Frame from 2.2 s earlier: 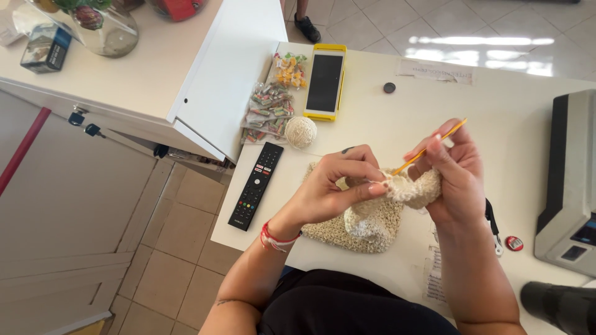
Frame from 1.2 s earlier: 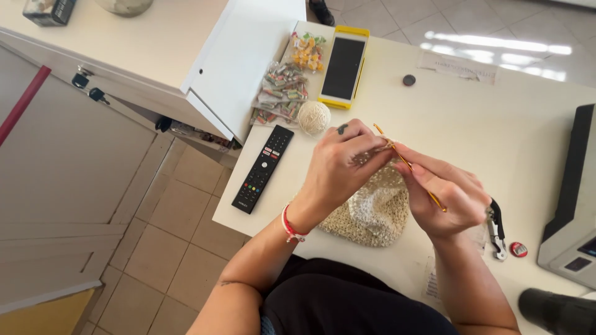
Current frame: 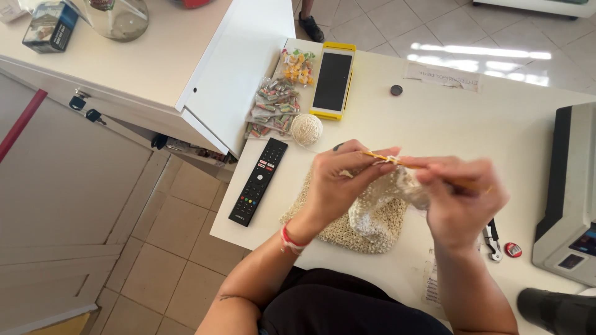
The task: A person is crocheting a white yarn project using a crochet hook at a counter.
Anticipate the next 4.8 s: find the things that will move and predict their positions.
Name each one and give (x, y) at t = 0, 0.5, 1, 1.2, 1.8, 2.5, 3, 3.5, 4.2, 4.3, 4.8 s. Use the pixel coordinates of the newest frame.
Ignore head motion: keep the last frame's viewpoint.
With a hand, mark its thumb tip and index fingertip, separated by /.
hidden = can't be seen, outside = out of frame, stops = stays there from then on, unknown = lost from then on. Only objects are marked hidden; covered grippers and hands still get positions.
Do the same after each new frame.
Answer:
orange crochet hook: (426, 171) (444, 152) (430, 150) (424, 144) (418, 147) (418, 140) (419, 160) (436, 162) (436, 166) (438, 176) (441, 150)
cream crocheted piece: (368, 212) (368, 219) (374, 211) (375, 209) (366, 211) (367, 211) (368, 212) (372, 215) (375, 220) (378, 219) (372, 220)
left hand: (391, 169)/(394, 160) (384, 201)/(389, 196) (392, 183)/(389, 181) (395, 175)/(386, 177) (372, 160)/(374, 172) (367, 176)/(367, 173) (368, 172)/(365, 168) (388, 170)/(391, 165) (382, 166)/(374, 165) (382, 164)/(380, 159) (395, 179)/(377, 193)
right hand: (419, 175)/(435, 172) (451, 146)/(455, 138) (438, 138)/(444, 146) (431, 133)/(439, 138) (396, 182)/(395, 160) (406, 139)/(419, 137) (387, 159)/(406, 156) (405, 159)/(421, 157) (420, 159)/(444, 162) (415, 167)/(441, 172) (439, 150)/(453, 144)

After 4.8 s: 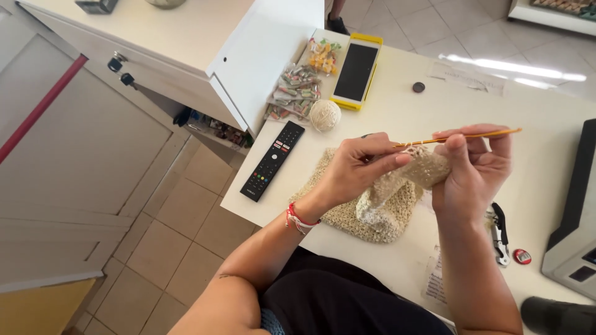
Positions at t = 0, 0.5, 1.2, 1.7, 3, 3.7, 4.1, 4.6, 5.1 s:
orange crochet hook: (456, 138) (465, 136) (463, 153) (443, 155) (499, 144) (457, 142) (430, 145) (442, 143) (443, 143)
left hand: (407, 159)/(388, 173) (396, 160)/(406, 167) (402, 157)/(391, 153) (404, 149)/(391, 163) (421, 171)/(428, 167) (422, 157)/(425, 159) (415, 156)/(419, 148) (352, 103)/(357, 79) (415, 154)/(420, 139)
right hand: (454, 137)/(468, 134) (473, 130)/(475, 127) (457, 146)/(477, 153) (433, 150)/(453, 160) (507, 142)/(513, 137) (467, 136)/(465, 146) (432, 147)/(427, 143) (444, 141)/(441, 145) (445, 140)/(440, 143)

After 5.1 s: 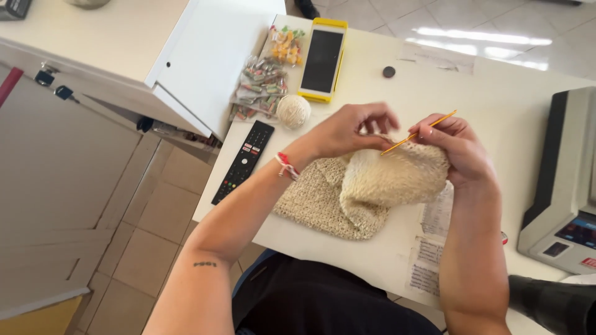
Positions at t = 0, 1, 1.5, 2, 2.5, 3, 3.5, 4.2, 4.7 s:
orange crochet hook: (419, 132) (411, 132) (424, 123) (454, 124) (479, 154) (429, 161) (455, 138) (445, 154) (465, 142)
cream crocheted piece: (365, 188) (365, 189) (369, 188) (372, 191) (372, 197) (367, 201) (368, 195) (369, 202) (364, 210)
left hand: (391, 148)/(395, 132) (365, 152)/(380, 154) (389, 151)/(391, 154) (402, 154)/(390, 165) (401, 150)/(398, 158) (401, 150)/(408, 147) (396, 151)/(404, 135) (396, 157)/(402, 132) (387, 182)/(395, 183)
right hand: (421, 129)/(417, 132) (411, 132)/(406, 133) (423, 118)/(425, 119) (459, 117)/(463, 124) (474, 148)/(488, 154) (416, 159)/(437, 170) (468, 131)/(482, 137) (449, 152)/(471, 155) (480, 138)/(486, 127)

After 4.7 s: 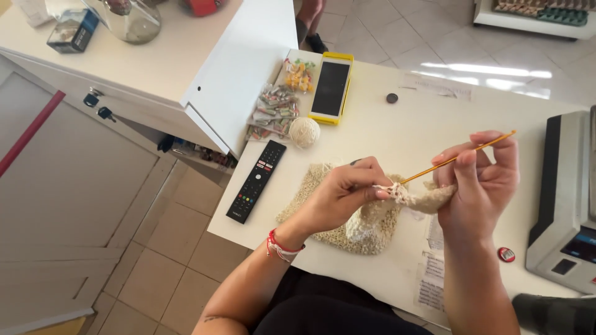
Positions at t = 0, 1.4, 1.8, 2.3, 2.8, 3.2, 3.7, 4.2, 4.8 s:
orange crochet hook: (457, 157) (403, 127) (405, 135) (439, 159) (411, 144) (408, 144) (396, 135) (394, 132) (407, 145)
cream crocheted piece: (368, 219) (373, 207) (368, 214) (373, 222) (377, 218) (376, 213) (375, 211) (376, 199) (378, 212)
left hand: (388, 192)/(396, 194) (364, 153)/(369, 161) (375, 162)/(378, 171) (393, 177)/(394, 189) (379, 174)/(389, 181) (374, 171)/(381, 184) (373, 166)/(380, 171) (374, 160)/(386, 166) (384, 175)/(406, 172)
right hand: (469, 153)/(475, 144) (427, 190)/(425, 190) (407, 216)/(405, 216) (405, 169)/(383, 173) (397, 154)/(390, 161) (398, 180)/(395, 183) (391, 169)/(396, 178) (400, 158)/(394, 164) (415, 156)/(398, 186)

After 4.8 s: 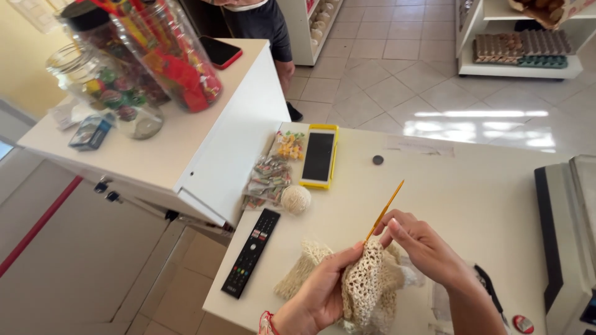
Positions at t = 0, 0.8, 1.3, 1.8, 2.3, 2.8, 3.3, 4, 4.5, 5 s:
orange crochet hook: (384, 212) (350, 216) (424, 211) (344, 192) (404, 216) (416, 222) (394, 198) (424, 224) (422, 223) (408, 250)
cream crocheted piece: (363, 284) (365, 298) (404, 298) (374, 298) (364, 303) (364, 298) (369, 271) (363, 295) (364, 292) (358, 295)
left hand: (364, 244)/(388, 239) (336, 258)/(365, 258) (408, 254)/(418, 266) (347, 238)/(353, 233) (359, 247)/(367, 243) (360, 248)/(366, 241) (342, 224)/(341, 211) (372, 248)/(376, 243) (364, 244)/(368, 238) (353, 238)/(356, 232)
right hand: (392, 223)/(383, 253) (436, 220)/(418, 203) (561, 278)/(471, 248) (505, 212)/(479, 179) (388, 284)/(403, 267) (412, 271)/(429, 262) (453, 211)/(480, 205) (401, 225)/(395, 227) (404, 221)/(420, 223) (381, 240)/(389, 240)

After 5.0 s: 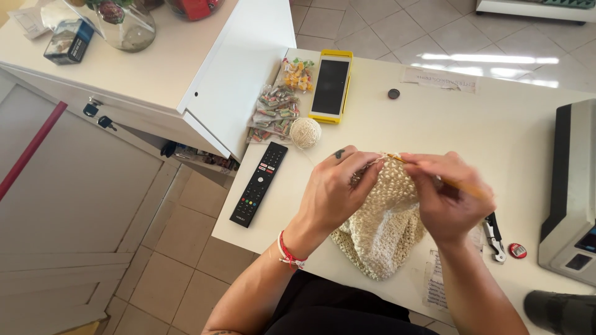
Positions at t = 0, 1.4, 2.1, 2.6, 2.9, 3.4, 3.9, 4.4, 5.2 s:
orange crochet hook: (438, 176) (450, 166) (452, 156) (454, 193) (444, 203) (465, 166) (402, 197) (451, 161) (437, 159)
cream crocheted piece: (380, 219) (386, 220) (386, 219) (382, 221) (380, 223) (379, 222) (369, 234) (382, 237) (381, 236)
left hand: (379, 164)/(382, 158) (396, 181)/(399, 181) (397, 180)/(396, 177) (389, 177)/(380, 174) (388, 177)/(379, 175) (386, 178)/(390, 172) (376, 166)/(372, 168) (397, 207)/(402, 211) (387, 198)/(390, 209)
right hand: (409, 166)/(419, 166) (442, 165)/(454, 162) (462, 149)/(462, 157) (439, 186)/(453, 188) (426, 194)/(434, 196) (464, 158)/(479, 159) (391, 189)/(399, 195) (459, 155)/(460, 149) (445, 146)/(447, 146)

